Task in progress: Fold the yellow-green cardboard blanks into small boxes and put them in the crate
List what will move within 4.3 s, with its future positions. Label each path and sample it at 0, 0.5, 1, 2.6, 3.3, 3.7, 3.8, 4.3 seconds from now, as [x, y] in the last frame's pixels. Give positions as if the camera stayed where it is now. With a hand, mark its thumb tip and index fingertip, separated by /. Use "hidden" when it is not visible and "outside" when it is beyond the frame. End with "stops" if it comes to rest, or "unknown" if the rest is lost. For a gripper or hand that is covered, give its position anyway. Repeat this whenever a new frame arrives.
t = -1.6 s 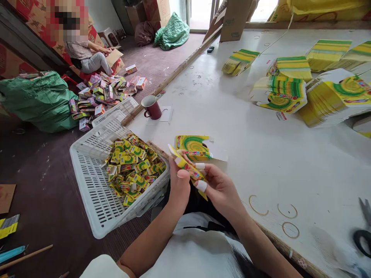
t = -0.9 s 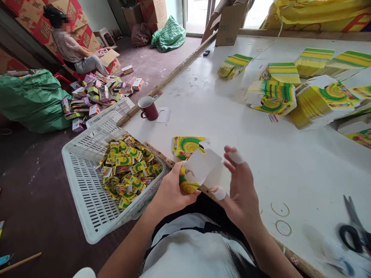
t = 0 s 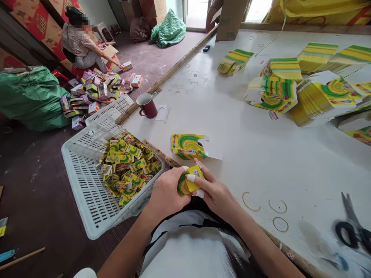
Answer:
yellow-green cardboard box blank: [189, 144] [189, 144] [188, 144] [172, 170] [189, 172] [196, 179] [191, 177] [186, 175]
left hand: [189, 190]/[189, 173] [181, 185]/[180, 163] [166, 173]/[161, 164] [174, 172]/[176, 159] [196, 190]/[187, 162] [191, 191]/[191, 170] [193, 189]/[192, 166] [187, 185]/[185, 166]
right hand: [195, 186]/[185, 176] [188, 184]/[193, 156] [206, 153]/[200, 143] [185, 182]/[181, 175] [204, 180]/[206, 150] [195, 174]/[181, 164] [191, 180]/[181, 161] [195, 180]/[186, 172]

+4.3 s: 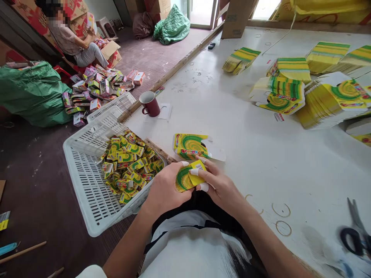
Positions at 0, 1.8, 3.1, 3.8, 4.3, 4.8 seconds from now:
yellow-green cardboard box blank: [192, 144] [170, 167] [205, 180] [197, 177] [194, 173] hidden
left hand: [191, 186]/[189, 167] [166, 171]/[179, 161] [199, 187]/[205, 165] [195, 186]/[192, 167] [197, 183]/[191, 163] [165, 168]/[156, 157]
right hand: [199, 181]/[189, 173] [181, 187]/[180, 169] [204, 172]/[190, 161] [204, 180]/[199, 160] [198, 180]/[201, 153] [209, 155]/[202, 142]

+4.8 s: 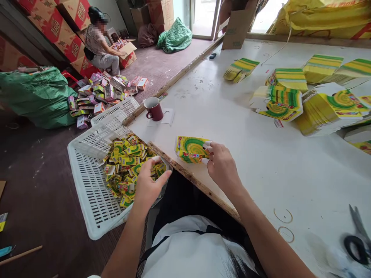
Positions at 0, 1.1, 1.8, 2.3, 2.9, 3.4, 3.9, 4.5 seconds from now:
yellow-green cardboard box blank: [194, 148] [179, 172] [190, 174] [202, 178] [199, 180] [194, 177] [196, 181] [197, 179]
right hand: [211, 159]/[204, 147] [195, 188]/[196, 157] [217, 178]/[204, 179] [214, 174]/[206, 153] [203, 182]/[194, 163] [201, 183]/[192, 177] [201, 191]/[192, 181] [198, 188]/[193, 179]

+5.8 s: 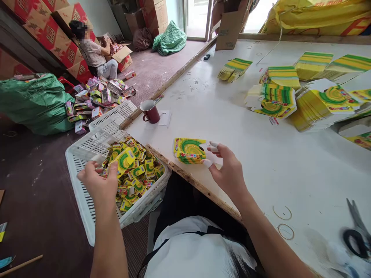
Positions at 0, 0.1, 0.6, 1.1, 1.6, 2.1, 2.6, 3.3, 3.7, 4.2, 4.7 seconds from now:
yellow-green cardboard box blank: [190, 148] [190, 148] [188, 149] [175, 173] [168, 174] [183, 177] [198, 189] [187, 180] [190, 178] [190, 176] [189, 174]
left hand: [119, 162]/[103, 160] [122, 164]/[105, 161] [175, 169]/[169, 162] [173, 172]/[176, 157] [156, 174]/[172, 167] [164, 202]/[175, 159] [199, 197]/[200, 174] [189, 188]/[183, 168] [190, 190]/[187, 166] [191, 186]/[177, 161] [185, 172]/[178, 161]
right hand: [205, 160]/[206, 147] [208, 159]/[202, 148] [207, 160]/[200, 146] [191, 184]/[190, 158] [183, 190]/[180, 175] [205, 181]/[193, 186] [196, 178]/[184, 163] [198, 185]/[189, 167] [204, 182]/[195, 180] [205, 185]/[200, 179] [202, 183]/[200, 171]

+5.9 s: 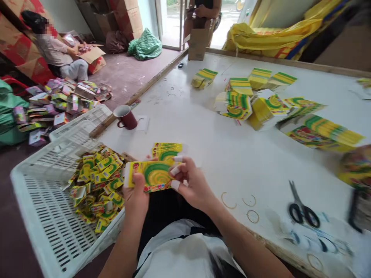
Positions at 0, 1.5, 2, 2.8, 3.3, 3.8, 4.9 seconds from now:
yellow-green cardboard box blank: [153, 175] [140, 179] [155, 177] [185, 184] [179, 187] [173, 184] [173, 181]
right hand: [172, 183]/[172, 162] [167, 197]/[157, 180] [177, 187]/[171, 187] [188, 184]/[184, 156] [175, 195]/[167, 170] [185, 184]/[172, 181] [186, 190]/[182, 185]

